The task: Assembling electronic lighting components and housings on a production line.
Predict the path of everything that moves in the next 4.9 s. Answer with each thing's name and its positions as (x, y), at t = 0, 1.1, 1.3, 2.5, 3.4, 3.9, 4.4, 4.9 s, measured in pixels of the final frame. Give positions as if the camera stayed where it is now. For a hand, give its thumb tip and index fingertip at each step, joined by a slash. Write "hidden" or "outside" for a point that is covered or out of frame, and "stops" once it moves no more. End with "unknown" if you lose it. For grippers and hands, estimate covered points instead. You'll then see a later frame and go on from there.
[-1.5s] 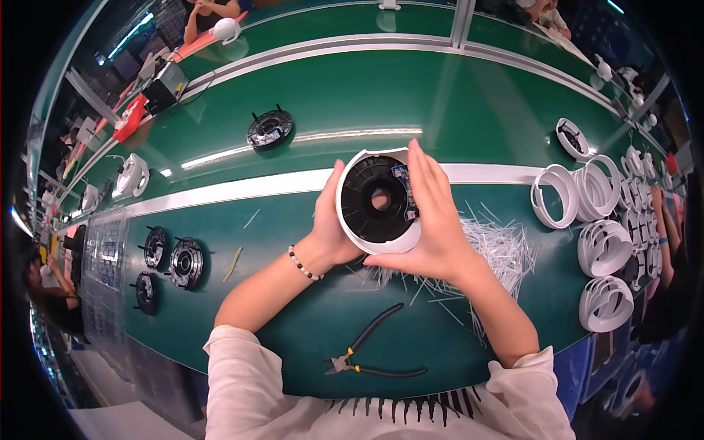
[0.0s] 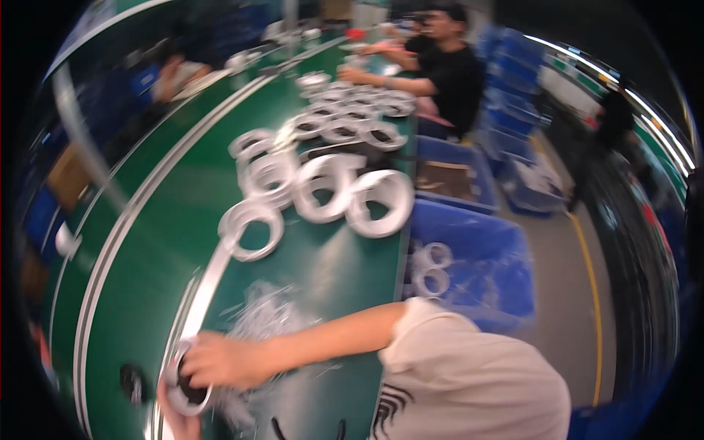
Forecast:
black round plate with circuit board: (192, 377) (169, 222) stops
white plastic ring: (189, 376) (173, 216) stops
black round plate with circuit board: (133, 384) (150, 362) (153, 354) (151, 394) (162, 427) (144, 421) (157, 428) outside
white plastic ring: (251, 229) (185, 366) outside (149, 375) (164, 422) (150, 413) (158, 417) (144, 438)
left hand: (162, 377)/(174, 360) (139, 359)/(125, 354) (145, 364)/(135, 359) (189, 400)/(145, 384) (146, 415)/(151, 383) (162, 410)/(143, 378) (161, 410)/(137, 365) (145, 427)/(135, 385)
right hand: (225, 388)/(203, 385) (236, 376)/(233, 380) outside (169, 398)/(147, 319) (210, 437)/(145, 375) (193, 431)/(144, 358) (190, 434)/(124, 358) outside/(118, 380)

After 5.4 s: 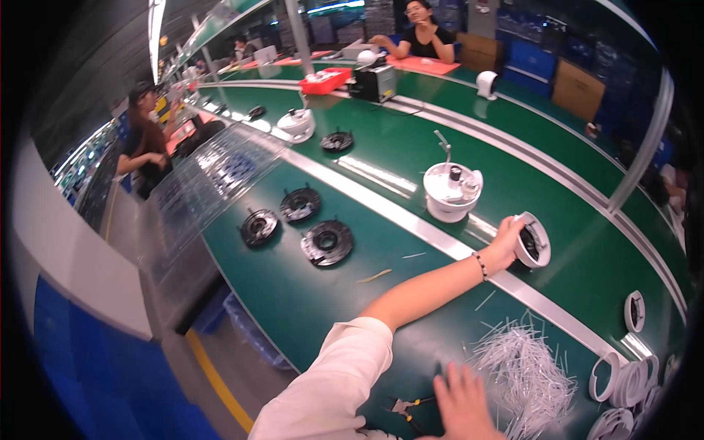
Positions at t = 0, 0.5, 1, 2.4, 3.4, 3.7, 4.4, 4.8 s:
black round plate with circuit board: (530, 241) (546, 238) (612, 293) stops
white plastic ring: (531, 240) (547, 238) (613, 293) stops
black and yellow cutting pliers: (416, 411) (433, 412) (562, 369) (534, 201) (557, 401) (440, 429) (407, 424) (422, 420)
black round plate with circuit board: (337, 141) (337, 141) (337, 141) (337, 141) (337, 141) (410, 169) (373, 197) (383, 198)
left hand: (522, 218)/(519, 215) (537, 243)/(523, 212) (451, 183)/(438, 165) (496, 187)/(493, 186) (490, 304)/(515, 287) (414, 189)/(414, 169) (379, 211)/(378, 208) (389, 132)/(393, 145)
right hand: (424, 438)/(442, 378) (455, 435)/(467, 388) (530, 422)/(533, 362) (554, 213)/(554, 196) (532, 417)/(554, 391) outside/(467, 420) (413, 435)/(427, 414) (422, 430)/(441, 408)

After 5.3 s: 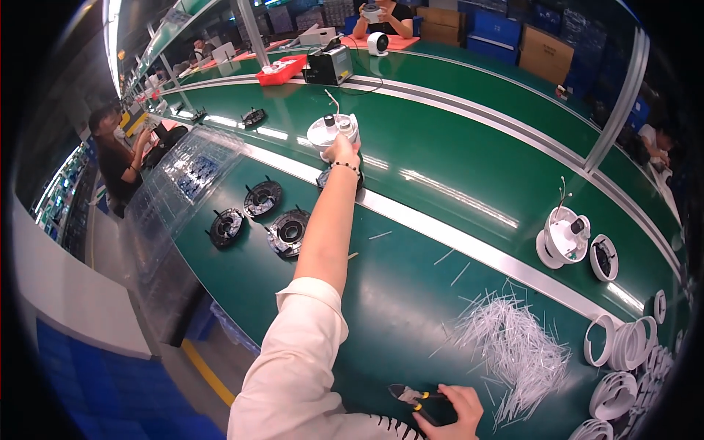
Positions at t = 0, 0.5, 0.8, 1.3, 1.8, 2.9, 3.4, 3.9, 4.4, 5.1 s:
black and yellow cutting pliers: (424, 403) (549, 295) (552, 259) (567, 283) (425, 396) (460, 403) stops
white dome housing with wires: (333, 134) (507, 199) (556, 285) (562, 270) (520, 188) (609, 261) stops
yellow rubber band: (352, 256) (352, 256) (352, 256) (352, 256) (352, 256) (352, 256) (352, 256) (388, 228) (442, 281) (442, 281)
left hand: (340, 134)/(329, 145) (445, 199)/(440, 154) (462, 249)/(465, 186) (473, 236)/(477, 174) (504, 182)/(505, 176) (453, 266)/(462, 249) (388, 230)/(385, 220) (384, 212)/(382, 211) (394, 197)/(392, 186) (471, 248)/(466, 244)
right hand: (423, 411)/(444, 388) (543, 324)/(574, 294) (551, 288)/(581, 262) (561, 310)/(585, 293) (426, 414)/(450, 393) (453, 414)/(481, 400) stops

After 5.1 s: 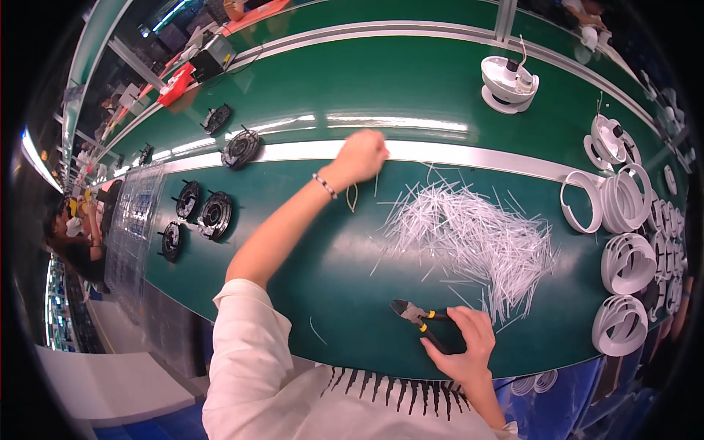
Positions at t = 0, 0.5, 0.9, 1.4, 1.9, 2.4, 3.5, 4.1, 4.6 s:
black and yellow cutting pliers: (428, 321) (428, 323) (441, 325) (437, 327) (433, 322) (425, 330) (380, 333) stops
black round plate with circuit board: (217, 119) (217, 119) (217, 119) (217, 119) (217, 119) (217, 119) (274, 113) (384, 111) (395, 135)
white plastic ring: (581, 201) (581, 201) (581, 201) (581, 201) (581, 201) (581, 201) (581, 201) (554, 200) (401, 298)
left hand: (386, 153)/(379, 151) (419, 179)/(414, 151) (361, 227)/(372, 184) (326, 271)/(320, 267) (363, 197)/(363, 182) (378, 179)/(377, 173) (276, 95)/(267, 84) (363, 106)/(373, 96) (375, 121)/(398, 109)
right hand: (432, 339)/(450, 312) (431, 339)/(450, 313) (440, 339)/(462, 312) (438, 339)/(457, 313) (436, 334)/(453, 306) (428, 334)/(444, 312) (385, 360)/(395, 320) (535, 229)/(539, 228) (372, 338)/(377, 285)

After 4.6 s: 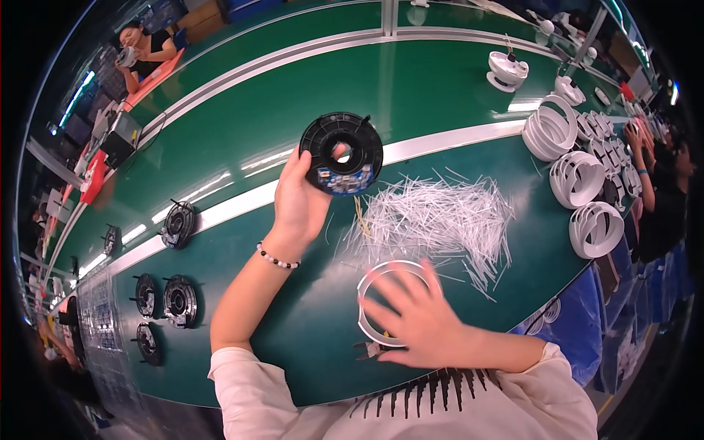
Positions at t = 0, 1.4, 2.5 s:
black round plate with circuit board: (341, 153) (388, 181) (391, 179)
white plastic ring: (396, 302) (396, 177) (383, 184)
left hand: (306, 149)/(323, 131) (340, 159)/(388, 146) (362, 203)/(374, 125)
right hand: (387, 351)/(369, 301) (387, 240)/(416, 128) (364, 255)/(423, 127)

